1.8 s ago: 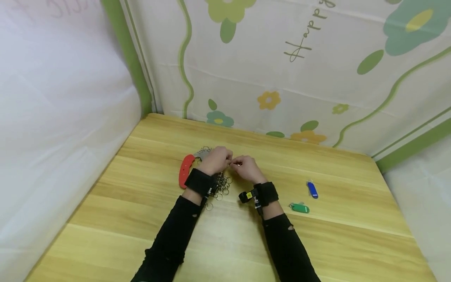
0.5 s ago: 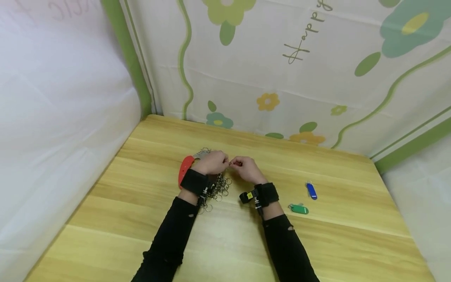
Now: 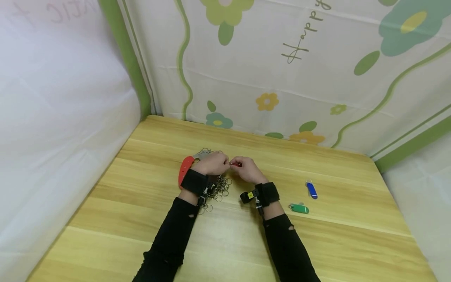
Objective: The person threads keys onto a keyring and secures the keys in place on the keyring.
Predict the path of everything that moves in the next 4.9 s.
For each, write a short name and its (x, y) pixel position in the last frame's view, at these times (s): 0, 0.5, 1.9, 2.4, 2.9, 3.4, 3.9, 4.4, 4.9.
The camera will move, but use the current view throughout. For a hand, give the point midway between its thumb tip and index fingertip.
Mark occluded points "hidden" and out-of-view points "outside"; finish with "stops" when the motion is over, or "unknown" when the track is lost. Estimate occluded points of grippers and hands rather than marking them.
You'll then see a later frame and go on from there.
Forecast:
key with red tag: (237, 164) (238, 164) (234, 174) (230, 175) (230, 176) (231, 172) (236, 175) stops

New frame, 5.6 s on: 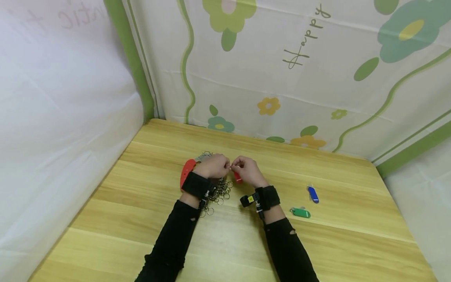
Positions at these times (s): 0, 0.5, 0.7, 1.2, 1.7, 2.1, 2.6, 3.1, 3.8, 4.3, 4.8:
right hand: (231, 168) (230, 169) (231, 169) (231, 169) (232, 168) (233, 169) (231, 169) (233, 168) (231, 169) (234, 173) (238, 177)

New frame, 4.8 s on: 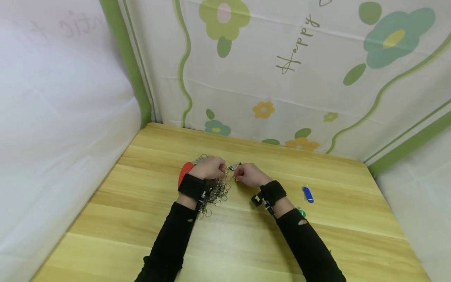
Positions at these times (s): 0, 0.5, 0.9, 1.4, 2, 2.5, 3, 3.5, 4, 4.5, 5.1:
key with green tag: (301, 211) (301, 211) (301, 211) (301, 211) (301, 211) (301, 211) (296, 211) (294, 212) (291, 211) (289, 215) (275, 208)
left hand: (223, 176) (220, 178) (210, 178) (210, 176) (212, 178) (212, 186) (220, 184) (222, 185) (224, 188) (225, 190) (227, 192)
right hand: (235, 179) (234, 177) (235, 176) (246, 175) (278, 189) (299, 207) (302, 214) (297, 216) (285, 215) (285, 215) (271, 203)

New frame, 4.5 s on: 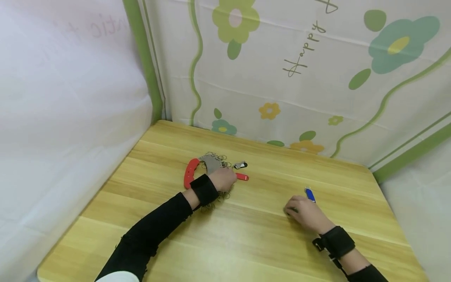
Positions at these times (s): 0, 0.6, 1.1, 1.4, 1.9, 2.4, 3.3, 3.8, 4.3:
key with green tag: (290, 213) (276, 205) (254, 190) (248, 187) (242, 177) (243, 175) (239, 175) hidden hidden
left hand: (229, 186) (230, 188) (229, 183) (230, 179) (230, 176) (231, 177) (229, 176) (227, 175) (230, 176)
right hand: (286, 213) (272, 201) (256, 186) (248, 180) (239, 169) (236, 170) (231, 178) stops

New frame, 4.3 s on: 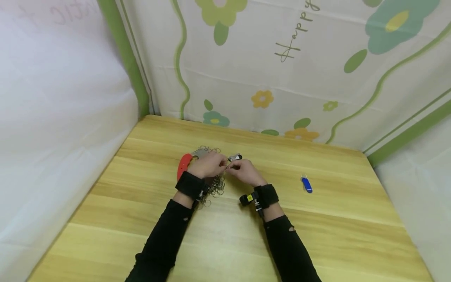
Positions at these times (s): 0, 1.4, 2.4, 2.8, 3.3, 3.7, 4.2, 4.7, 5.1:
key with green tag: hidden (236, 179) (235, 179) (235, 179) (233, 179) (228, 180) (227, 180) (225, 181) (223, 181)

